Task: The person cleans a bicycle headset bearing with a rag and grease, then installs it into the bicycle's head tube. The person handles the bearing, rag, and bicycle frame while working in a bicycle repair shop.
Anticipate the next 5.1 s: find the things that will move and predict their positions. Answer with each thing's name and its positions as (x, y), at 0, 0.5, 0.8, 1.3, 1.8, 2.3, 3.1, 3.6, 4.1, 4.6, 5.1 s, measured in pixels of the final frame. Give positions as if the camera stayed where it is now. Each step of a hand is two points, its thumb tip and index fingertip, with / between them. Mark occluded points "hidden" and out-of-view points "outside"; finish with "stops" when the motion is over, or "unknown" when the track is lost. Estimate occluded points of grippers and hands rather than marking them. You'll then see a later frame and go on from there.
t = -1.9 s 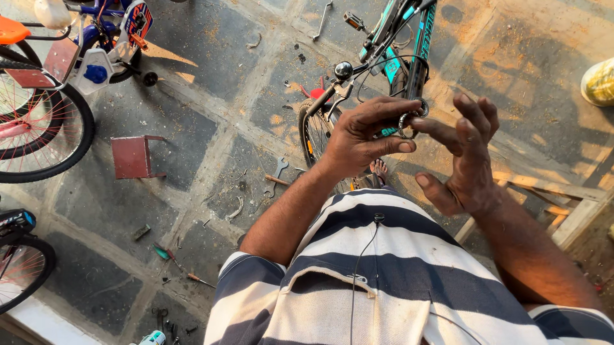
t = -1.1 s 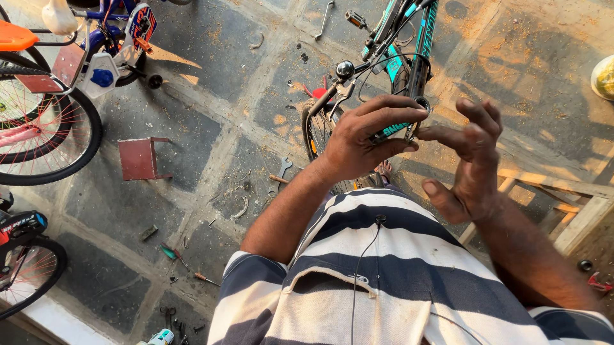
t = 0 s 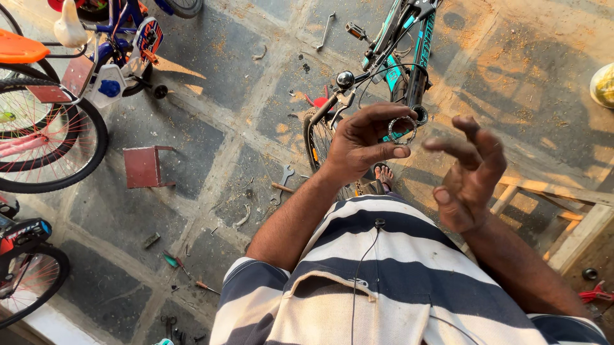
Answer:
metal ball bearing ring: (402, 130) (407, 133) (407, 132) (411, 132) (412, 133) (413, 132) (417, 130) (412, 139) (407, 141) (409, 138) (413, 129)
left hand: (402, 153)/(405, 112) (402, 153)/(409, 116) (405, 153)/(412, 112) (413, 156)/(420, 111) (417, 153)/(426, 112) (417, 150)/(424, 116) (422, 153)/(428, 110) (420, 160)/(416, 129) (414, 159)/(410, 129) (414, 157)/(413, 122) (420, 147)/(414, 112)
right hand: (437, 180)/(489, 121) (424, 182)/(480, 141) (428, 185)/(477, 137) (424, 175)/(460, 125) (447, 172)/(480, 113) (459, 181)/(477, 117) (492, 164)/(491, 105) (472, 172)/(474, 101) (425, 185)/(429, 134) (454, 176)/(472, 107) (485, 165)/(463, 120)

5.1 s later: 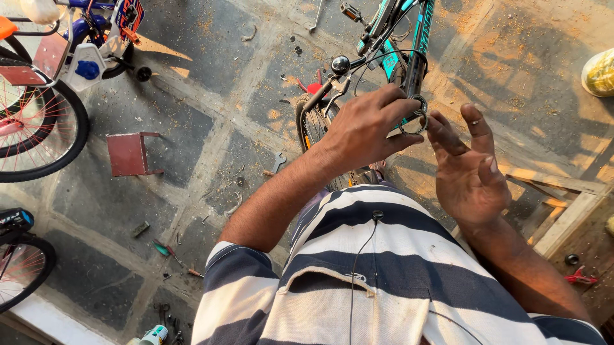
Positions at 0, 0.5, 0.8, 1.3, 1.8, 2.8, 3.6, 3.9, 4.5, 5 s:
metal ball bearing ring: (413, 123) (417, 120) (420, 118) (422, 124) (425, 129) (419, 129) (412, 117) (414, 125) (415, 124) (421, 125)
left hand: (420, 141)/(415, 105) (408, 137)/(419, 100) (415, 132)/(416, 102) (413, 122)/(419, 103) (414, 129)/(423, 105) (401, 135)/(412, 90) (405, 138)/(410, 87) (407, 144)/(412, 95) (411, 143)/(413, 96) (415, 144)/(416, 95)
right hand: (488, 163)/(466, 115) (444, 184)/(478, 119) (430, 187)/(462, 126) (419, 186)/(450, 129) (411, 138)/(503, 100) (411, 146)/(484, 93) (401, 181)/(449, 131) (404, 190)/(445, 149) (411, 174)/(418, 127) (498, 159)/(432, 140)

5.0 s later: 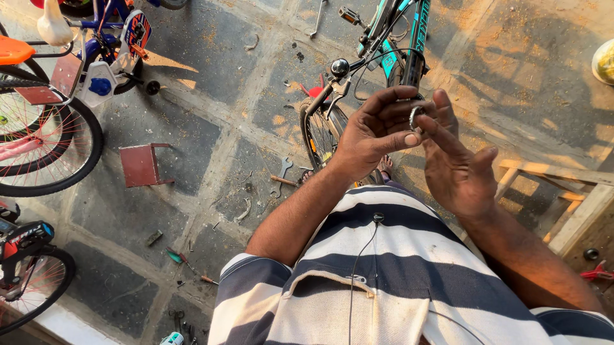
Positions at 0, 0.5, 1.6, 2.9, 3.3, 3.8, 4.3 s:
left hand: (411, 139)/(411, 91) (413, 144)/(412, 94) (419, 139)/(411, 85) (416, 128)/(397, 75) (416, 126)/(408, 80) (415, 128)/(421, 88) (408, 125)/(398, 80)
right hand: (494, 149)/(427, 134) (434, 180)/(432, 120) (499, 161)/(429, 133) (463, 173)/(504, 104) (530, 148)/(497, 97) (496, 164)/(491, 97) (567, 124)/(482, 93)

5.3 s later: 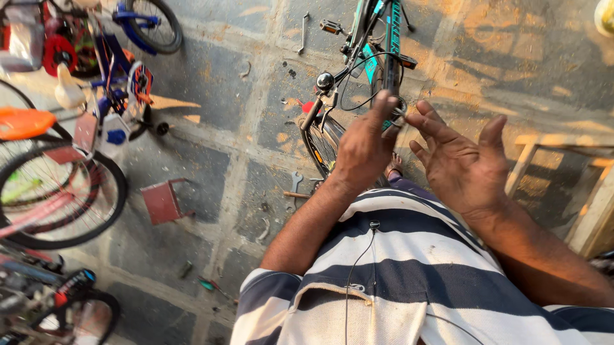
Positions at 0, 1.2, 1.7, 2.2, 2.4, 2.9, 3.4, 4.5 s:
metal ball bearing ring: (398, 117) hidden (290, 114) (333, 140) (344, 146) (358, 133) (366, 123) (371, 156)
black and teal bicycle frame: (386, 50) (386, 50) (386, 50) (386, 50) (386, 50) (394, 81) (388, 83) (380, 89)
left hand: (395, 129)/(382, 94) (275, 103)/(255, 92) (299, 117)/(273, 107) (334, 150)/(321, 124) (343, 157)/(331, 131) (360, 142)/(347, 120) (370, 131)/(359, 106) (372, 170)/(355, 129)

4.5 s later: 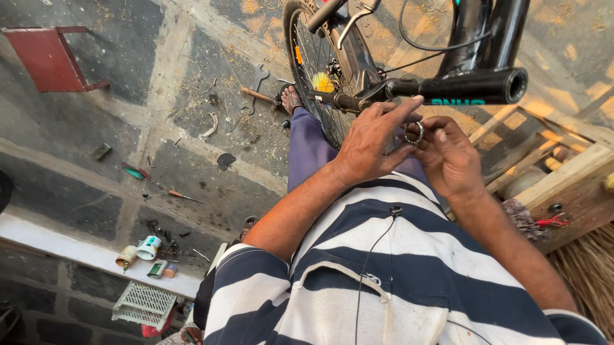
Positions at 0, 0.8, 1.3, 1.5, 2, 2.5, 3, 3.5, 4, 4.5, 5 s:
metal ball bearing ring: (413, 132) (455, 125) (446, 111) (447, 95) hidden hidden hidden hidden (444, 83) hidden hidden
black and teal bicycle frame: (485, 43) (474, 32) (478, 34) (476, 36) (470, 14) (490, 15) (512, 6) (506, 3) (508, 4) (507, 5) (503, 5)
left hand: (407, 151)/(419, 97) (441, 107)/(425, 53) (445, 101)/(428, 55) (439, 104)/(423, 56) (425, 99)/(411, 47) (446, 88)/(441, 19) (476, 74)/outside (477, 73)/outside (480, 75)/outside (479, 73)/outside (477, 78)/outside
right hand: (439, 133)/(431, 122) (456, 131)/(465, 113) (441, 119)/(449, 102) (440, 100)/(447, 80) (417, 62)/(420, 44) (409, 46)/(425, 18) (405, 49)/(416, 25) (412, 47)/(416, 31) (433, 86)/(457, 75) (407, 83)/(434, 69) (400, 82)/(439, 60)

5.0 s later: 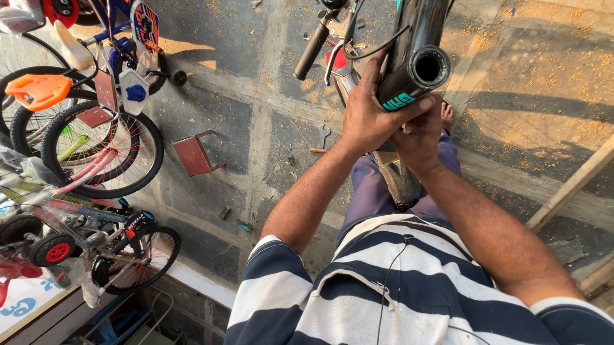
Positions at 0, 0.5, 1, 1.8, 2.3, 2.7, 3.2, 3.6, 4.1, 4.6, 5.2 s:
black and teal bicycle frame: (417, 40) (429, 44) (443, 50) (456, 43) (467, 30) (438, 47) (436, 55) (449, 51) (438, 62) (429, 65) (435, 49)
bicycle front wheel with fork and mudguard: (386, 153) (386, 153) (386, 153) (386, 153) (345, 134) (346, 134) (354, 136) (348, 136) (381, 137) (379, 134) (370, 129)
left hand: (430, 105)/(389, 45) (441, 111)/(399, 48) (374, 91)/(408, 48) (420, 109)/(418, 45) (393, 136)/(374, 104) (395, 136)/(388, 102) (407, 138)/(405, 105) (404, 145)/(389, 106) (396, 164)/(403, 163) (400, 168)/(407, 164) (383, 158)/(389, 159)
right hand: (379, 123)/(410, 94) (388, 127)/(420, 98) (393, 129)/(445, 92) outside outside/(450, 20) (442, 37)/(427, 39) (439, 61)/(429, 56) (450, 59)/(440, 53) (433, 63)/(426, 56) (420, 67)/(414, 49) (435, 59)/(437, 53)

